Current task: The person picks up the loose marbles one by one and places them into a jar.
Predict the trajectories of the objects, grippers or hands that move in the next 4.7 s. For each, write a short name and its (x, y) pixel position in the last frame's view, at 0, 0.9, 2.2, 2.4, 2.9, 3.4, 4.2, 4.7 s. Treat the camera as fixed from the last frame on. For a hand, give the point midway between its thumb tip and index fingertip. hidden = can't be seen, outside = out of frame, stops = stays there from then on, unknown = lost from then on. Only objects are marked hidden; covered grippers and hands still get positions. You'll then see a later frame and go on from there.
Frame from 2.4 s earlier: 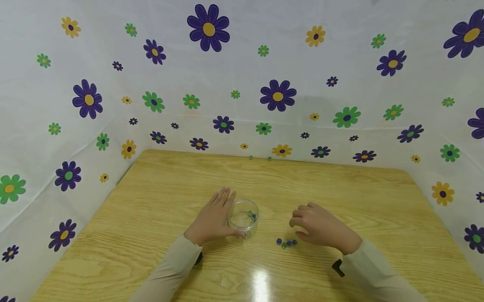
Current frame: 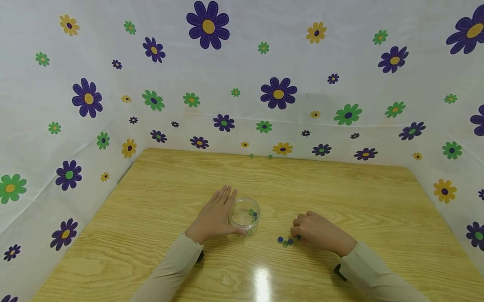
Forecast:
blue glass marble: (298, 237) (301, 237) (300, 216) (298, 211) (289, 203) (276, 198) (256, 204) (251, 208)
right hand: (286, 233) (289, 232) (287, 212) (286, 208) (277, 200) (265, 196) (248, 201) (243, 205)

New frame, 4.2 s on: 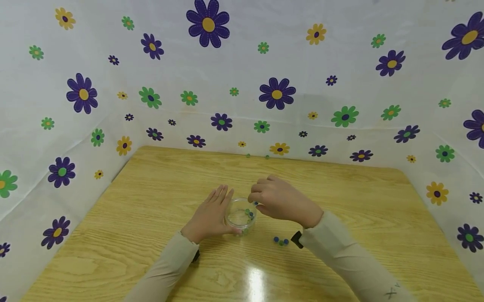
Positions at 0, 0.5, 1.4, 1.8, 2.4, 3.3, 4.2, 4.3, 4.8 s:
blue glass marble: (256, 204) (251, 208) (238, 211) stops
right hand: (245, 201) (241, 205) (239, 205) (246, 205) (267, 217) (277, 234) stops

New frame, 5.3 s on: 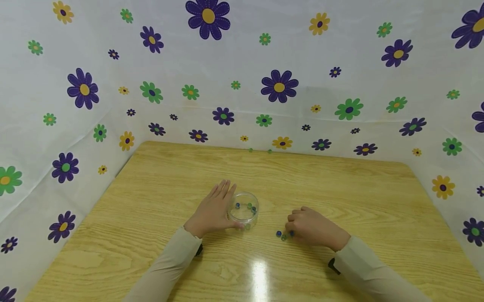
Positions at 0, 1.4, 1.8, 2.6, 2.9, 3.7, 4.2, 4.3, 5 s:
blue glass marble: (292, 233) (295, 229) (296, 218) (282, 202) (274, 198) (261, 198) (255, 201) (254, 201) (251, 215)
right hand: (281, 230) (284, 224) (283, 215) (270, 200) (262, 196) (249, 195) (244, 199) stops

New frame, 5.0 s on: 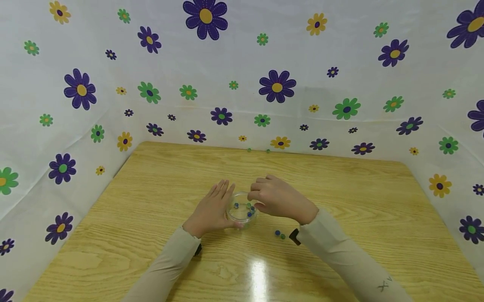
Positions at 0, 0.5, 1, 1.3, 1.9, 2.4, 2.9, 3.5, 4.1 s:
right hand: (244, 200) (256, 205) (269, 218) (272, 223) (274, 231) (273, 234) (276, 232) stops

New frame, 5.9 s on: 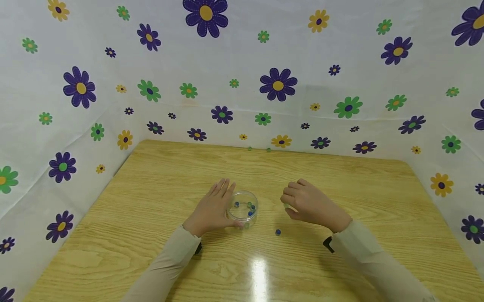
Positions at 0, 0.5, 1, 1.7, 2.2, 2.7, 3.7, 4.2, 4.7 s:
green glass marble: (286, 206) (275, 194) (263, 190) (251, 193) (248, 195) hidden hidden hidden hidden
right hand: (275, 202) (266, 190) (254, 187) (242, 191) (239, 192) (239, 192) (249, 195) (257, 201) (265, 212)

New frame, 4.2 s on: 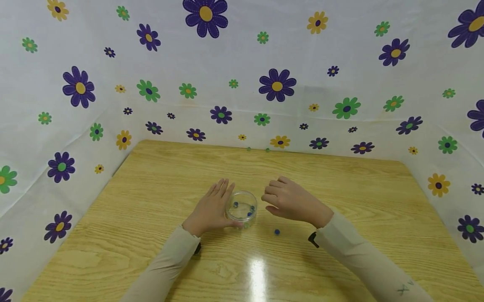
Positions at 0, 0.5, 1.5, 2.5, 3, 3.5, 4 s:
right hand: (257, 201) (264, 212) (268, 224) (269, 226) stops

